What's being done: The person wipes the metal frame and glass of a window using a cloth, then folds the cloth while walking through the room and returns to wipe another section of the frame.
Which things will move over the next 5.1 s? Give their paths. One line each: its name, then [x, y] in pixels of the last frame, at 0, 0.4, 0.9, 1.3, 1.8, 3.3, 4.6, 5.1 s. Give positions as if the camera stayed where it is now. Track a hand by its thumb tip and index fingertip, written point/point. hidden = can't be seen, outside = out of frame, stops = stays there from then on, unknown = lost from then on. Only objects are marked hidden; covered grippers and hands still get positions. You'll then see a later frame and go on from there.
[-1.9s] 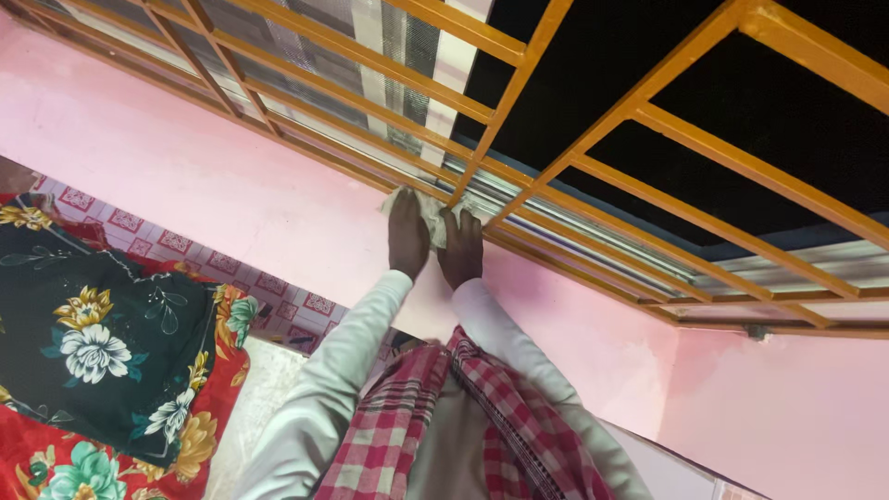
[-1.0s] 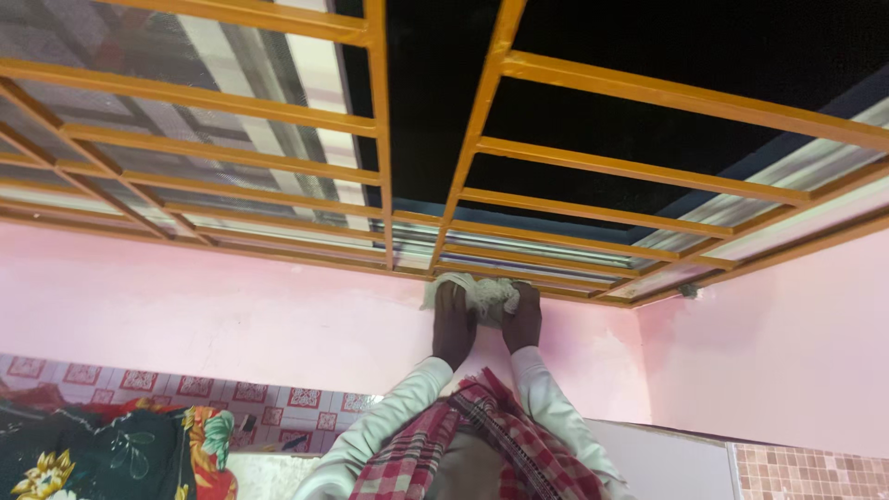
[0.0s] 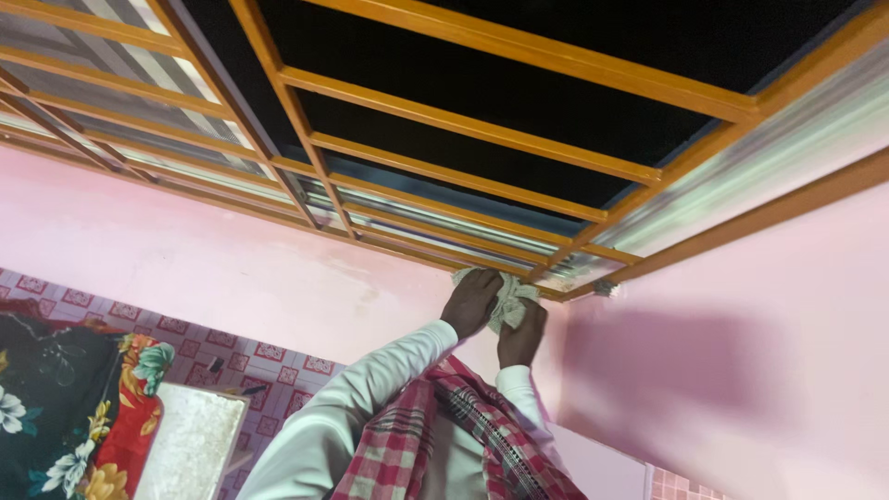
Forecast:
beige woven cloth: [507, 296] [556, 302] [523, 317] [632, 281] [514, 361] outside outside outside
left hand: [493, 302]/[500, 282] [538, 316]/[547, 292] [508, 316]/[514, 296] [578, 288]/[585, 246] [489, 362]/[495, 338] outside outside outside
right hand: [507, 317]/[520, 297] [542, 320]/[572, 298] [521, 320]/[538, 303] [618, 305]/[663, 291] [521, 372]/[533, 346] outside outside outside

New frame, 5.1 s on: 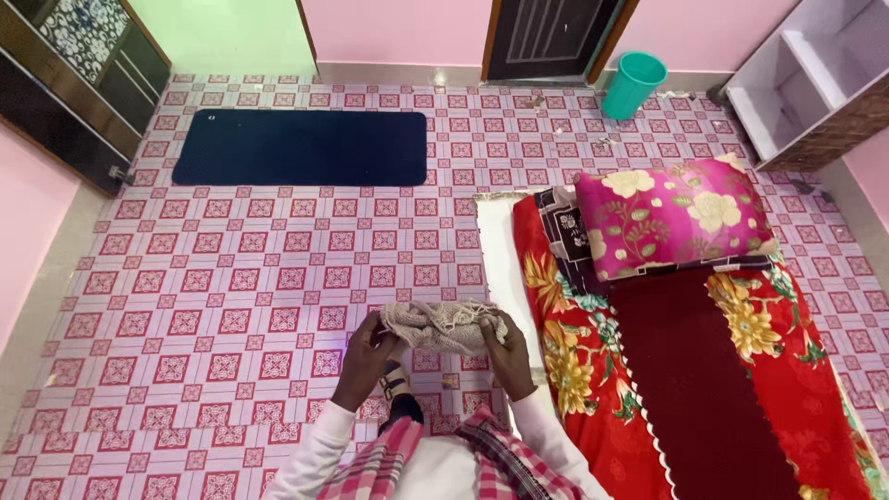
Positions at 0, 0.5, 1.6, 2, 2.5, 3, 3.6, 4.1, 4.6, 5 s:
beige woven cloth: [442, 326] [426, 148] outside outside outside outside outside outside outside outside
left hand: [395, 335]/[396, 318] [390, 148]/[396, 134] outside outside outside outside outside outside outside outside
right hand: [483, 319]/[478, 311] [457, 149]/[451, 147] [547, 19]/[562, 20] outside outside outside outside outside outside outside

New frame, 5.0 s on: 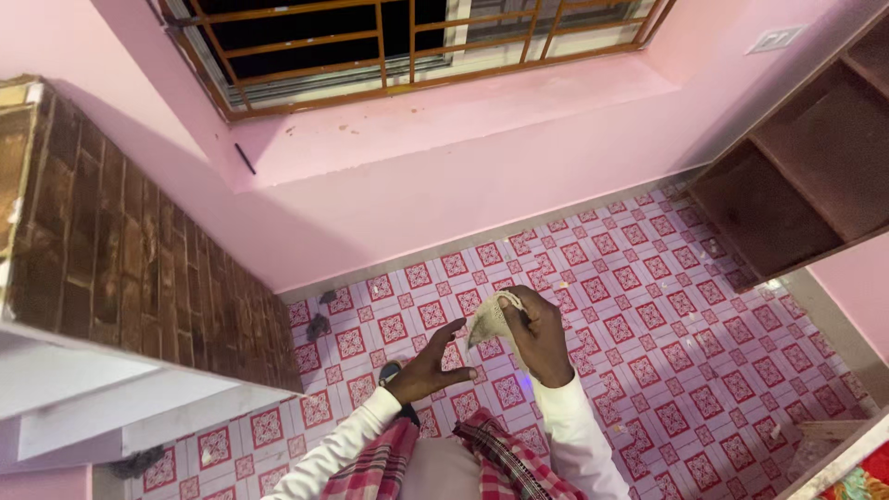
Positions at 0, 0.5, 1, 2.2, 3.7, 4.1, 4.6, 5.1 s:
beige woven cloth: [490, 321] [488, 247] [455, 138] [557, 83] [638, 52] outside outside outside
left hand: [471, 367]/[461, 321] [465, 245]/[464, 244] [449, 115]/[460, 110] [534, 45]/[548, 52] [634, 45]/[635, 48] [661, 2]/[665, 3] outside outside
right hand: [502, 301]/[498, 302] [530, 209]/[525, 210] [476, 171]/[474, 163] [589, 108]/[586, 111] [656, 40]/[659, 44] outside outside outside

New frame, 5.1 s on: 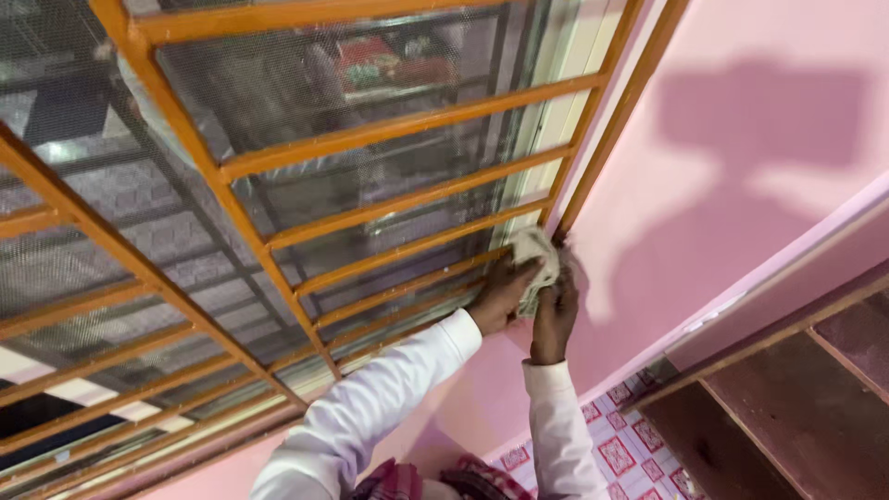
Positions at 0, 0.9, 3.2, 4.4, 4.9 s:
beige woven cloth: [535, 264] [574, 228] [133, 191] [351, 418] [384, 408]
left hand: [541, 264]/[546, 262] [556, 224]/[558, 211] outside [329, 449]/[328, 411] [376, 414]/[376, 383]
right hand: [548, 286]/[553, 265] [579, 223]/[605, 207] [236, 195]/[155, 146] [369, 439]/[362, 414] [397, 432]/[391, 411]

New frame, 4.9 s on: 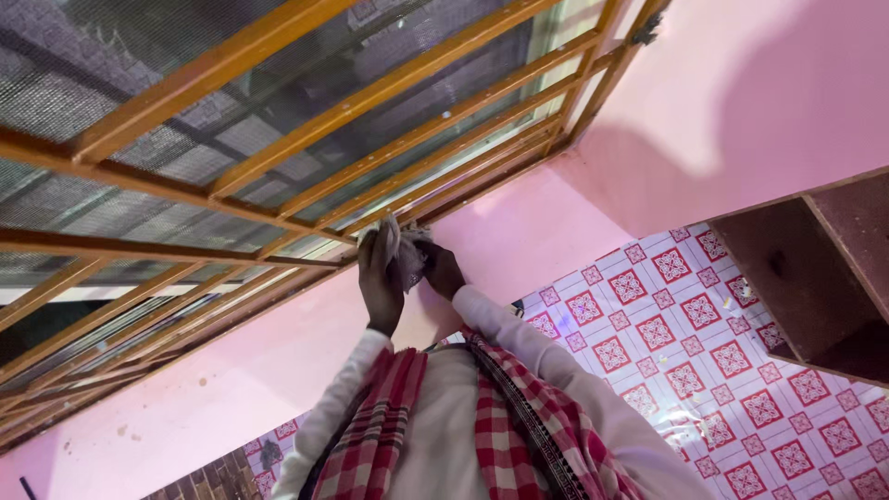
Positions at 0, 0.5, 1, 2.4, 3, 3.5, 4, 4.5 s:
beige woven cloth: [403, 250] [526, 185] [567, 144] [253, 244] [370, 126] outside outside outside
left hand: [390, 262]/[383, 233] [510, 193]/[519, 151] [528, 176]/[540, 170] [208, 258]/[180, 226] [390, 144]/[345, 81] [585, 19]/outside outside [350, 28]/outside
right hand: [423, 266]/[415, 247] [539, 194]/[542, 178] [598, 135]/[606, 102] [320, 263]/[311, 223] [429, 186]/[416, 148] [675, 31]/outside unknown

